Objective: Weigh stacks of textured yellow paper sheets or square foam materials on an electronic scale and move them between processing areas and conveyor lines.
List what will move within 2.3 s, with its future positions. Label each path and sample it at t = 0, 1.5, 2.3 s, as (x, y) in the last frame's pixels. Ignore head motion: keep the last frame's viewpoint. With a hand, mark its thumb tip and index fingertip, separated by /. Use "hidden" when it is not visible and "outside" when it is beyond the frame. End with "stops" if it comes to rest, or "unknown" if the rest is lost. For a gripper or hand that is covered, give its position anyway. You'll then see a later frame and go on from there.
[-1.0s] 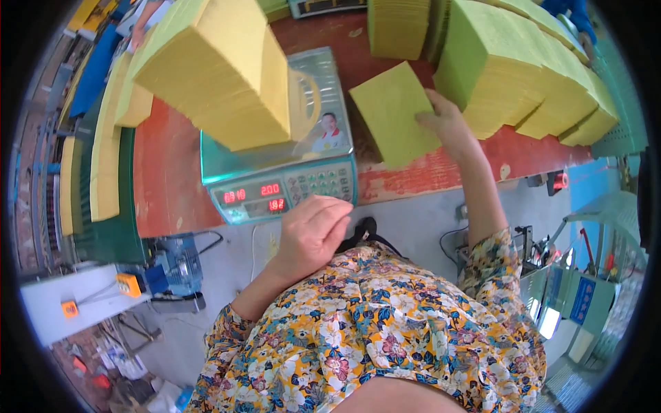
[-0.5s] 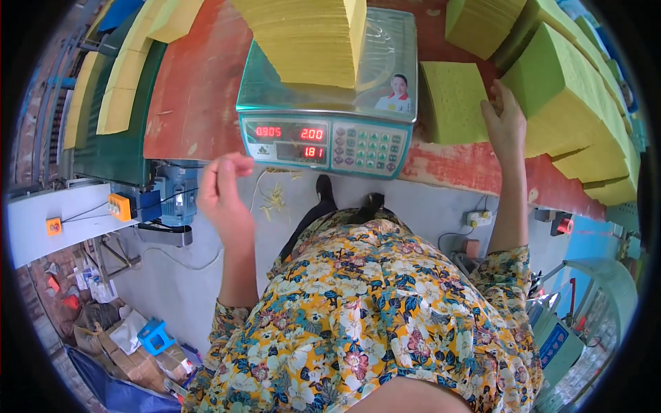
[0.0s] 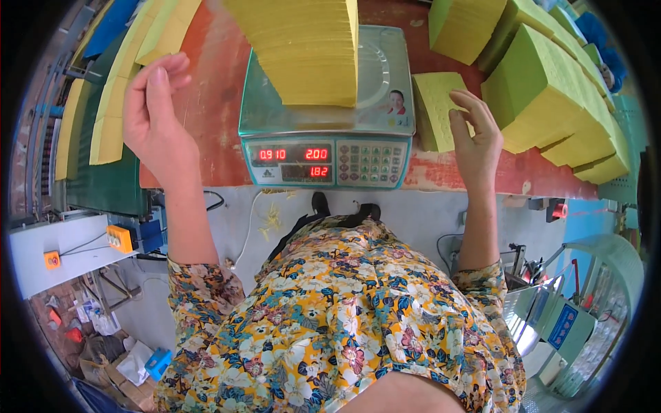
left hand: (157, 73)/(171, 60) (345, 78)/(345, 76) (260, 169)/(252, 143)
right hand: (455, 113)/(455, 96) (470, 108)/(440, 81) (473, 121)/(469, 97)

